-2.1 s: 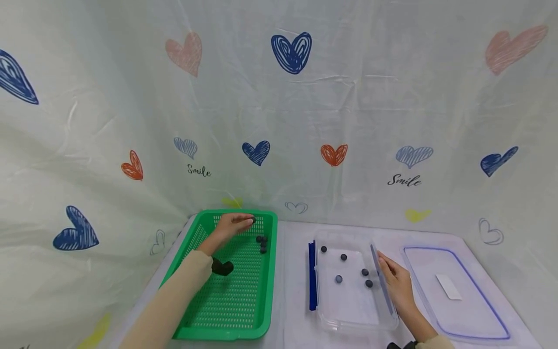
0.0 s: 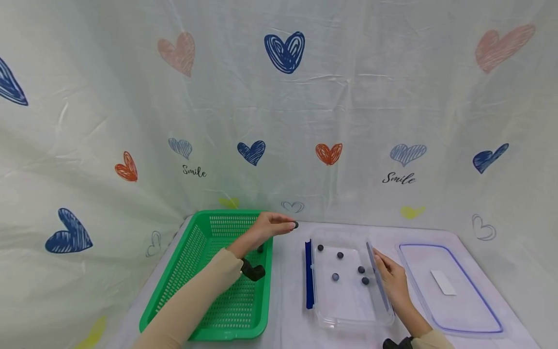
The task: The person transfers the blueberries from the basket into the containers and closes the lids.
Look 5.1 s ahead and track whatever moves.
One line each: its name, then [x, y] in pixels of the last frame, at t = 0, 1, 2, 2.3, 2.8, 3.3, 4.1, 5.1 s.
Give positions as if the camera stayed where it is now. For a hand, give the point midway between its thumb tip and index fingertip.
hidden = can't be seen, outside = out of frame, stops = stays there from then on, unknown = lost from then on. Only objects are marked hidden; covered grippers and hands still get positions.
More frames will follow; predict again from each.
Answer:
blueberry: [296, 225] [320, 237] [327, 248] [317, 281] stops
left hand: [292, 225] [314, 237] [322, 249] [322, 249] [320, 246] [307, 229] [273, 212] [255, 236]

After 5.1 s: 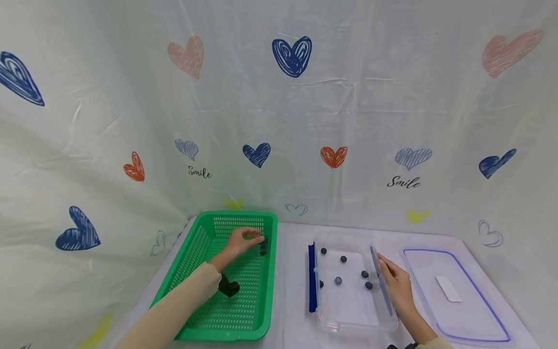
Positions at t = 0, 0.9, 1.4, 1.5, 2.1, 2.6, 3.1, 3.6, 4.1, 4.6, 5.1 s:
blueberry: [263, 252] [264, 249] [263, 251] [263, 251] [263, 252] [263, 251] [261, 251] [258, 245] [252, 235] [256, 225] [270, 221]
left hand: [259, 238] [262, 253] [261, 254] [260, 254] [260, 254] [260, 254] [257, 254] [252, 247] [248, 238] [251, 227] [265, 223]

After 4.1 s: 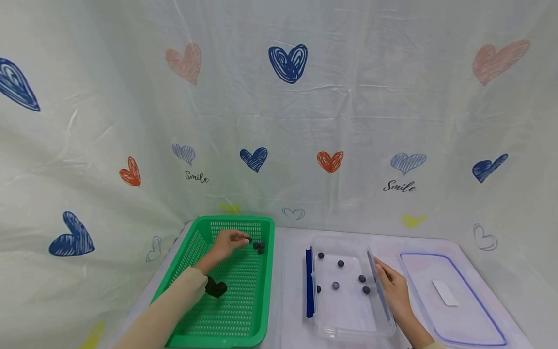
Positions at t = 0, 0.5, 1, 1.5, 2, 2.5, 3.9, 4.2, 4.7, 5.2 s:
blueberry: [249, 239] [253, 229] [266, 225] [279, 223] [295, 226] [312, 235] [328, 274] stops
left hand: [245, 242] [248, 231] [262, 227] [275, 224] [291, 228] [310, 237] [324, 248] [322, 246] [310, 237] [297, 229]

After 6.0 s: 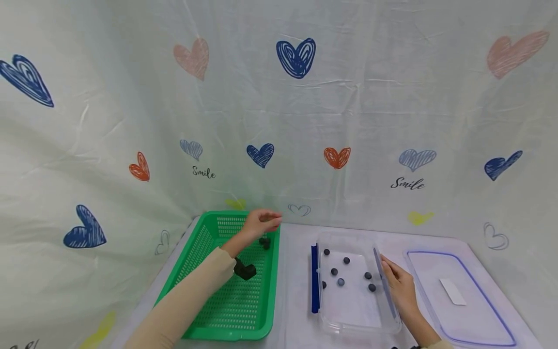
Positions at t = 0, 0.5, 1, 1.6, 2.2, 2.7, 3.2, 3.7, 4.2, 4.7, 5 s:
blueberry: [266, 246] [266, 246] [266, 246] [268, 245] [268, 244] [267, 243] [262, 237] [264, 227] [276, 221] [292, 222] [300, 222]
left hand: [278, 220] [264, 232] [262, 239] [263, 247] [264, 247] [261, 246] [257, 240] [261, 230] [273, 225] [288, 222] [297, 223]

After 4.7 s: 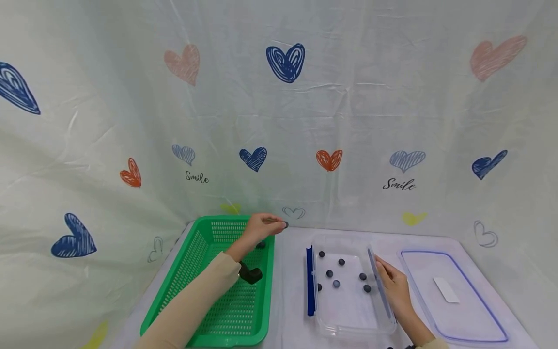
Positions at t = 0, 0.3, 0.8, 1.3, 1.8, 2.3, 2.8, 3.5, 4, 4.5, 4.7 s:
blueberry: [286, 225] [294, 225] [307, 226] [320, 229] [328, 233] [330, 241] [332, 253] stops
left hand: [282, 225] [291, 225] [304, 227] [317, 229] [327, 234] [326, 237] [320, 232] [297, 217] [275, 214] [259, 223] [256, 227]

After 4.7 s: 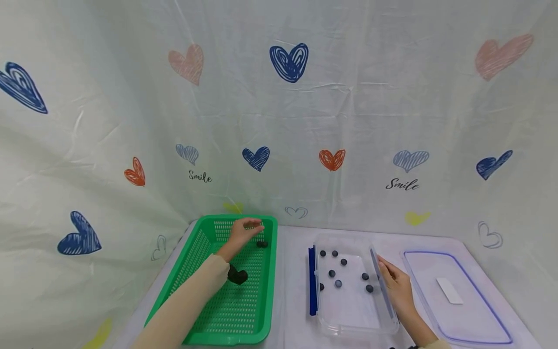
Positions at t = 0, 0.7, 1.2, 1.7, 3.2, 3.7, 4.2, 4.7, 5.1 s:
blueberry: [259, 244] [259, 244] [260, 242] [260, 242] [261, 239] [260, 231] [263, 223] [278, 220] [294, 221]
left hand: [258, 226] [255, 242] [255, 244] [256, 244] [256, 242] [257, 233] [260, 224] [276, 221] [293, 222]

